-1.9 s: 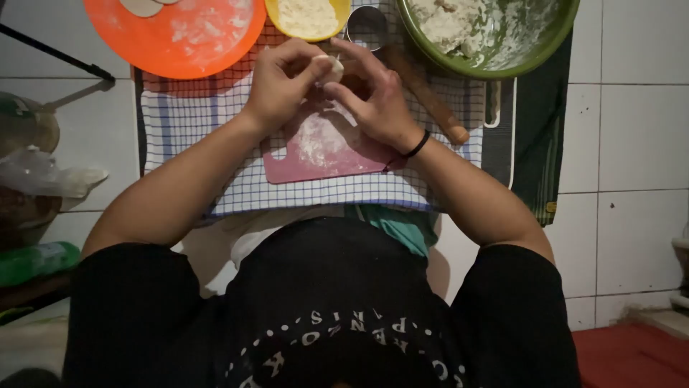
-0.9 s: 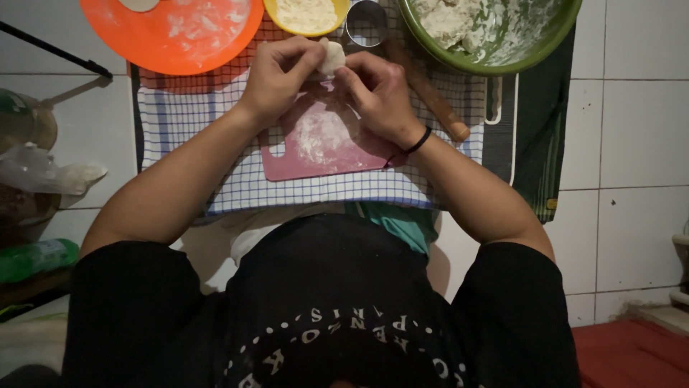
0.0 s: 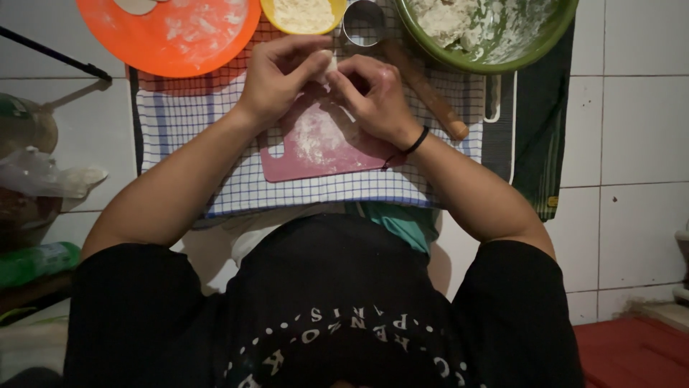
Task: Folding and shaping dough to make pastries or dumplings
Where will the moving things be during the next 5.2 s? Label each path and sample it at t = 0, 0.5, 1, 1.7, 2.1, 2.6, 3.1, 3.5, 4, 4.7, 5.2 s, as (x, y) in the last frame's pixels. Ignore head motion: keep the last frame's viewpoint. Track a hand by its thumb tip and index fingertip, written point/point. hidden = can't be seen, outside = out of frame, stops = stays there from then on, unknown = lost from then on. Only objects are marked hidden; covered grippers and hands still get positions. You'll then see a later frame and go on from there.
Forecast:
left hand: (324, 63)/(329, 42) (321, 61)/(322, 51) (323, 62)/(326, 53) (324, 69)/(331, 61) (324, 71)/(320, 69) (332, 80)/(329, 73) (331, 75)/(332, 66) (324, 68)/(323, 66) (323, 60)/(329, 61) (320, 58)/(326, 54) (322, 63)/(323, 61)
right hand: (331, 78)/(331, 81) (326, 85)/(327, 74) (334, 76)/(333, 77) (330, 82)/(329, 84) (328, 86)/(329, 88) (328, 87)/(334, 87) (328, 83)/(335, 91) (326, 87)/(341, 97) (325, 86)/(332, 92) (329, 78)/(336, 90) (327, 82)/(327, 83)

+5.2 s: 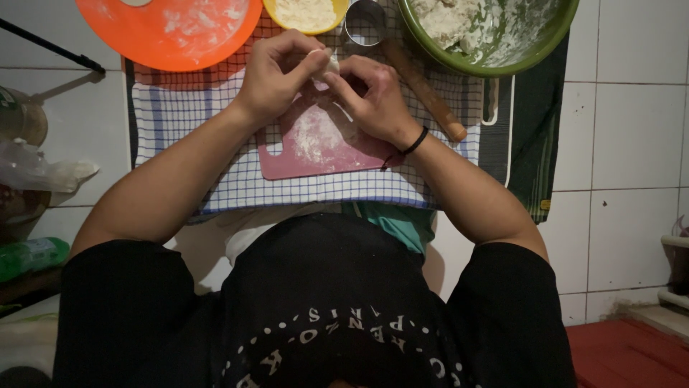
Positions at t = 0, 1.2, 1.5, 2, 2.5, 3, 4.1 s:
left hand: (324, 61)/(325, 59) (325, 70)/(327, 61) (326, 68)/(326, 61) (324, 66)/(323, 41) (322, 64)/(322, 55) (321, 65)/(315, 59) (330, 78)/(327, 71)

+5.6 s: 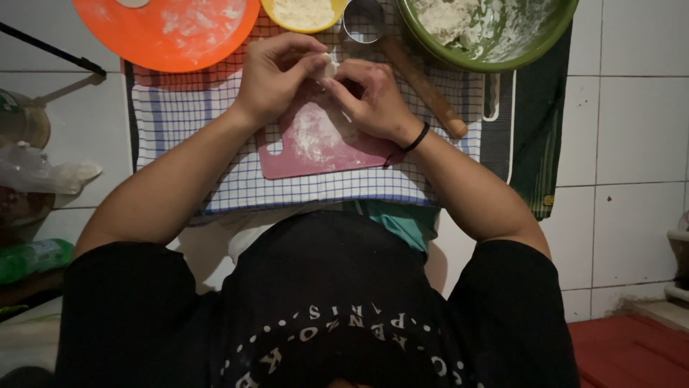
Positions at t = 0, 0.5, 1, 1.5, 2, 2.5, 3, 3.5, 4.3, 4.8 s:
left hand: (321, 64)/(324, 50) (319, 65)/(324, 53) (319, 63)/(321, 56) (328, 72)/(335, 56) (319, 65)/(329, 50) (325, 67)/(334, 48) (318, 63)/(324, 58) (326, 72)/(333, 56) (329, 75)/(336, 58) (323, 65)/(327, 62)

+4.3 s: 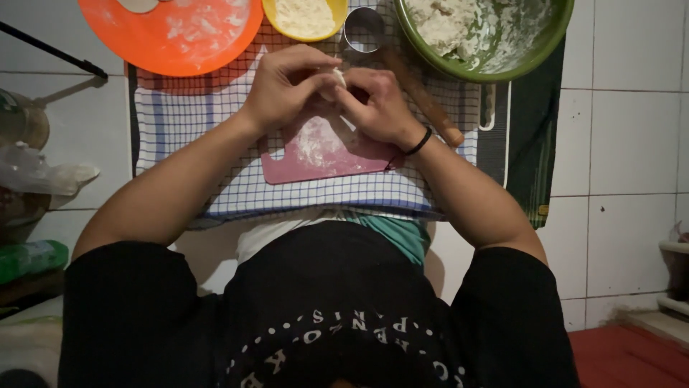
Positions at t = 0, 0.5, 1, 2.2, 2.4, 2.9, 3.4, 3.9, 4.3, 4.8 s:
left hand: (331, 82)/(339, 65) (326, 72)/(330, 69) (327, 79)/(329, 73) (329, 70)/(336, 53) (329, 73)/(334, 62) (328, 74)/(334, 59) (331, 76)/(328, 77) (333, 79)/(330, 80) (336, 81)/(337, 74) (327, 68)/(327, 66)
right hand: (335, 92)/(338, 97) (327, 101)/(335, 99) (332, 102)/(338, 102) (333, 88)/(339, 98) (335, 88)/(343, 97) (331, 90)/(322, 88) (329, 92)/(326, 95) (330, 99)/(330, 99) (331, 100)/(330, 101) (330, 101)/(325, 95)

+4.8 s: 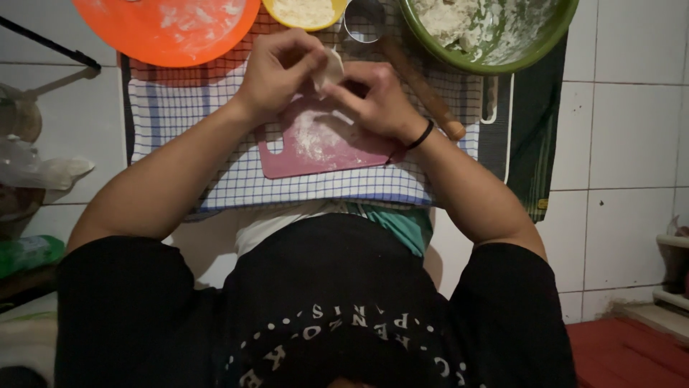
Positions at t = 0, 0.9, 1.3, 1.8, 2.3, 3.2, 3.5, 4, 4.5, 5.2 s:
left hand: (325, 59)/(325, 58) (328, 66)/(335, 39) (329, 67)/(336, 50) (325, 58)/(332, 48) (323, 56)/(327, 48) (327, 61)/(332, 54) (323, 53)/(331, 43) (326, 66)/(334, 55) (325, 60)/(323, 57) (329, 62)/(334, 54)
right hand: (328, 93)/(323, 87) (333, 84)/(327, 88) (330, 86)/(333, 94) (329, 86)/(334, 96) (328, 85)/(333, 95) (326, 89)/(324, 90) (334, 80)/(337, 91) (329, 88)/(330, 91) (336, 83)/(340, 92) (335, 81)/(344, 96)

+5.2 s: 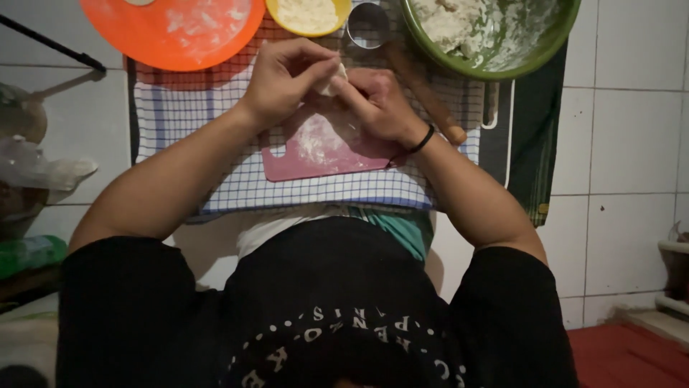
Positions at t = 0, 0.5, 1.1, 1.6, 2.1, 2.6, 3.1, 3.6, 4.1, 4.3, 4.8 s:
small white dough disc: (332, 78) (335, 73) (333, 68) (332, 72) (333, 79) (335, 85) (338, 90) (343, 82) (336, 82) (334, 78) (331, 80)
left hand: (331, 69)/(336, 61) (333, 74)/(340, 56) (330, 63)/(335, 39) (333, 74)/(335, 54) (334, 78)/(337, 61) (334, 76)/(336, 59) (336, 80)/(336, 76) (334, 74)/(330, 79) (335, 81)/(332, 78) (332, 75)/(333, 75) (335, 82)/(328, 82)
right hand: (337, 88)/(346, 102) (337, 90)/(335, 96) (335, 88)/(338, 96) (332, 90)/(328, 94) (335, 95)/(339, 105) (338, 89)/(345, 105) (340, 96)/(335, 95) (333, 95)/(333, 100) (335, 101)/(333, 102) (332, 98)/(334, 103) (330, 102)/(335, 108)

